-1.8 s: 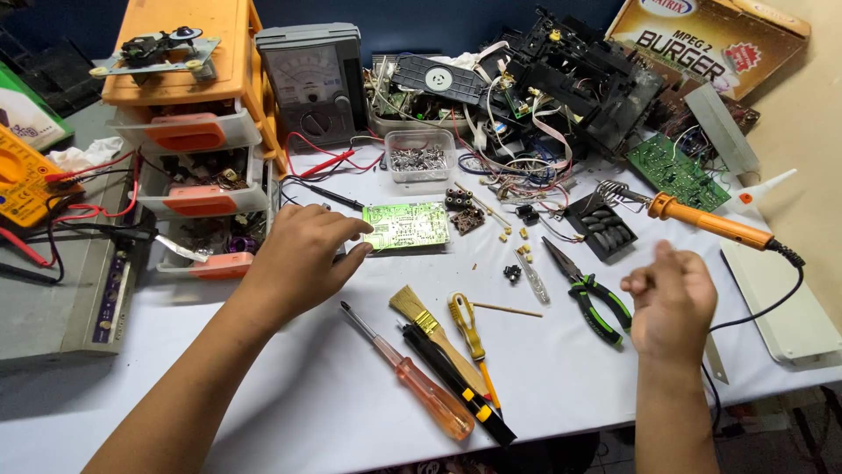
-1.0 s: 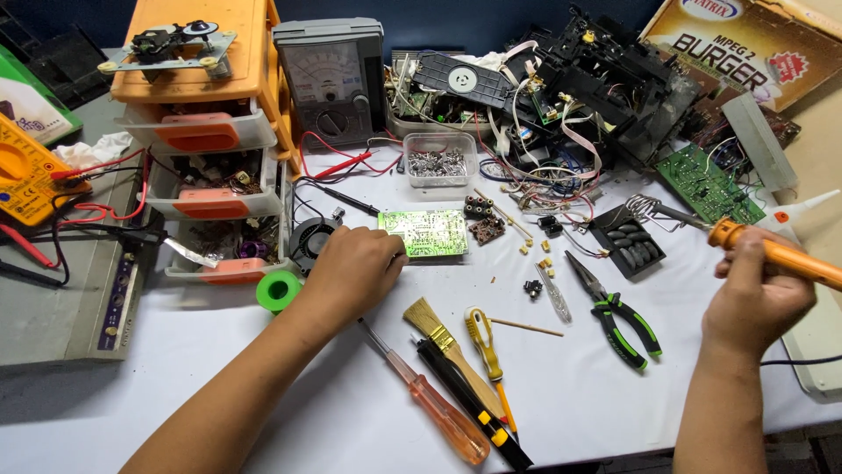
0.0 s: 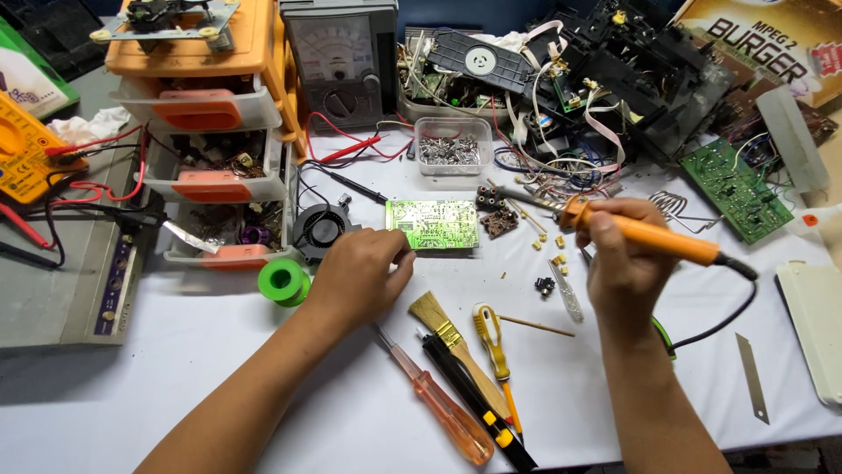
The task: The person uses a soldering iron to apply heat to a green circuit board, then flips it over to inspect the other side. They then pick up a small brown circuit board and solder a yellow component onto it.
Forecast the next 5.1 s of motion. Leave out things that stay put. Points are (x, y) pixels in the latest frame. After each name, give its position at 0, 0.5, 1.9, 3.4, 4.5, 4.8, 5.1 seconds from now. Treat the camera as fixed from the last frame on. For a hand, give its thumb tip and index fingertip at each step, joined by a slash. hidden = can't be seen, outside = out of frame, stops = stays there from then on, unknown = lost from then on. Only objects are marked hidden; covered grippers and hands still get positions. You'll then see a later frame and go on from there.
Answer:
orange soldering iron: (613, 226) (571, 244) (543, 259) stops
right hand: (598, 212)/(597, 206) (557, 235)/(550, 232) (530, 252)/(527, 249) stops

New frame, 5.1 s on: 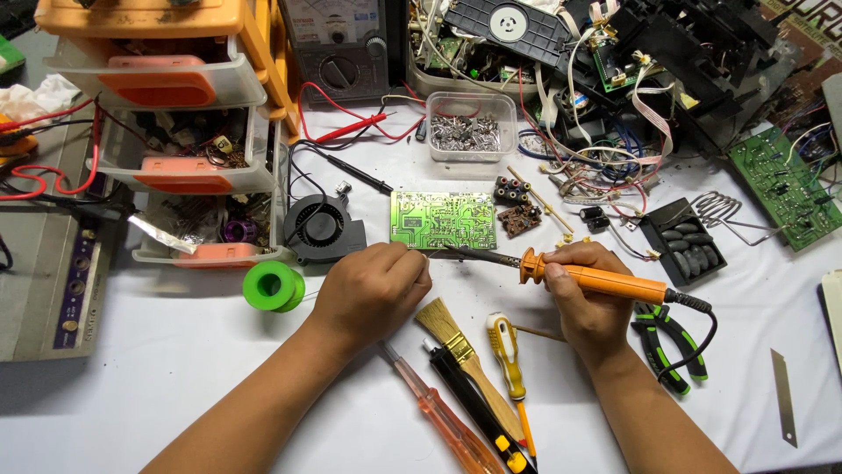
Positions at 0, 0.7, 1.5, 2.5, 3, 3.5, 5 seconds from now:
orange soldering iron: (568, 274) (570, 274) (567, 281) (580, 275) (582, 277) (568, 285) (560, 291)
left hand: (416, 263)/(408, 278) (403, 248)/(403, 254) (404, 247)/(402, 256) (409, 258)/(402, 269) (413, 249)/(409, 259) stops
right hand: (552, 262)/(548, 260) (555, 262)/(551, 260) (549, 271)/(549, 267) (567, 267)/(563, 262) (567, 267)/(566, 263) (552, 279)/(552, 273) (537, 276)/(539, 274)

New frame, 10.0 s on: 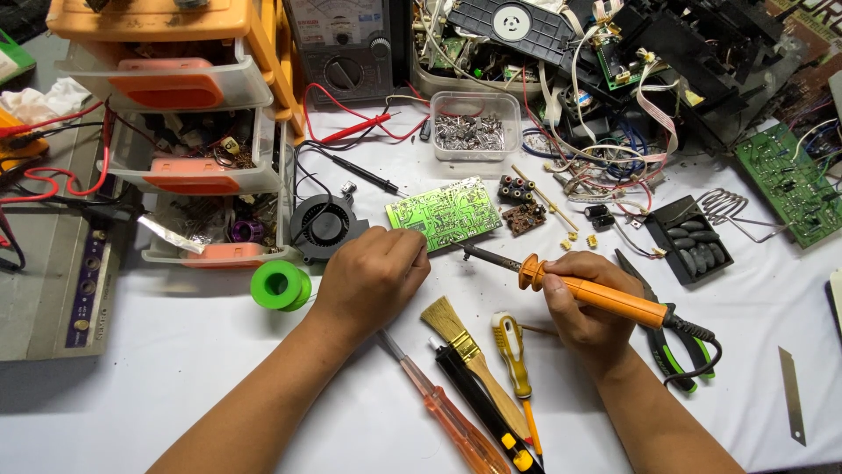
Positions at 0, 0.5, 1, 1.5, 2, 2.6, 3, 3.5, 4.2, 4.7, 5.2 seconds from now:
orange soldering iron: (570, 286) (569, 287) (568, 286) (566, 286) (572, 289) (589, 280) (583, 282) (575, 286) (568, 292) stops
left hand: (418, 245)/(416, 252) (418, 247)/(416, 252) (419, 247)/(417, 251) (419, 247)/(415, 253) (417, 247)/(416, 254) (419, 221)/(417, 223) (421, 235)/(418, 237) (420, 240)/(420, 231) (420, 240)/(423, 232) (429, 240)/(424, 238) (430, 239)/(425, 239)
right hand: (553, 274)/(551, 270) (550, 275)/(548, 271) (553, 273)/(549, 269) (550, 274)/(548, 270) (552, 275)/(553, 273) (572, 266)/(572, 263) (567, 268)/(565, 265) (560, 278)/(555, 268) (552, 282)/(550, 275) stops

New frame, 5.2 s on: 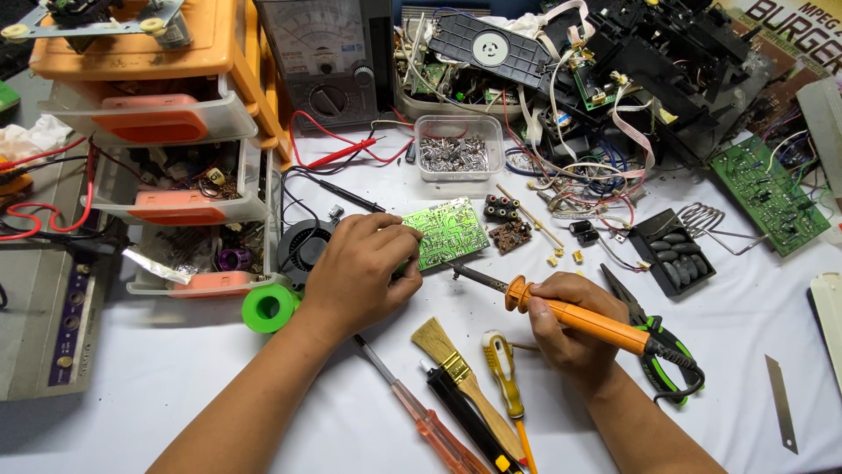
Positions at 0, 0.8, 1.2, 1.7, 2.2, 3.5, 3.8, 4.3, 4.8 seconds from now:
orange soldering iron: (554, 308) (553, 309) (553, 310) (553, 309) (553, 312) (542, 323) (544, 323) (541, 325) (569, 310)
left hand: (417, 261)/(412, 261) (416, 261)/(409, 264) (417, 261)/(410, 264) (418, 259)/(413, 264) (414, 259)/(407, 265) (405, 260)/(401, 268) (405, 260)/(401, 268) (407, 259)/(401, 267) (388, 235)/(407, 218)
right hand: (533, 295)/(535, 295) (533, 296)/(533, 295) (531, 297)/(533, 294) (531, 298)/(531, 295) (531, 298)/(531, 295) (525, 309)/(525, 305) (526, 307)/(527, 303) (523, 311)/(524, 307) (549, 294)/(550, 291)

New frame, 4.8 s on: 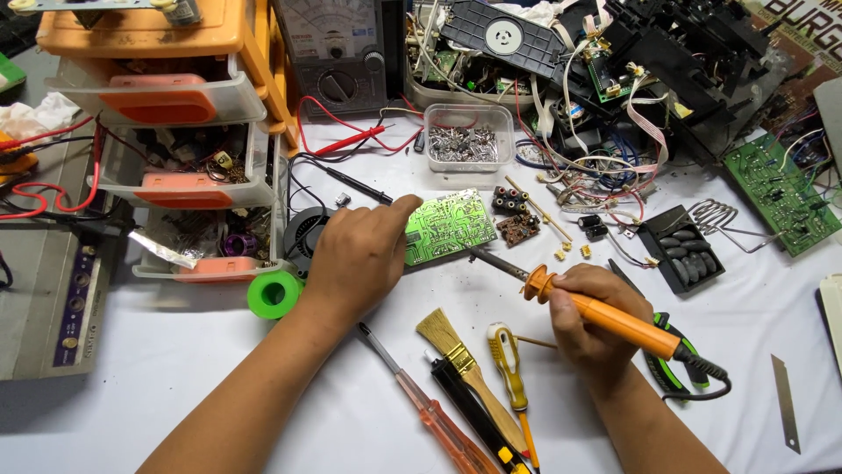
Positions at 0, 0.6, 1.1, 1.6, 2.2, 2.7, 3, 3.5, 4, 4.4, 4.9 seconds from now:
orange soldering iron: (578, 304) (605, 273) (585, 279) (573, 281) stops
small green circuit board: (442, 228) (440, 231) (446, 238) (449, 239) stops
left hand: (395, 225)/(415, 207) (422, 269)/(419, 206) (416, 270)/(429, 206) (415, 269)/(433, 208) stops
right hand: (558, 288)/(558, 285) (590, 266)/(586, 262) (565, 281)/(565, 268) (554, 282)/(552, 271) (553, 279)/(551, 268) (553, 277)/(550, 266) (554, 276)/(550, 267) (549, 270)/(547, 261) (549, 277)/(544, 267) stops

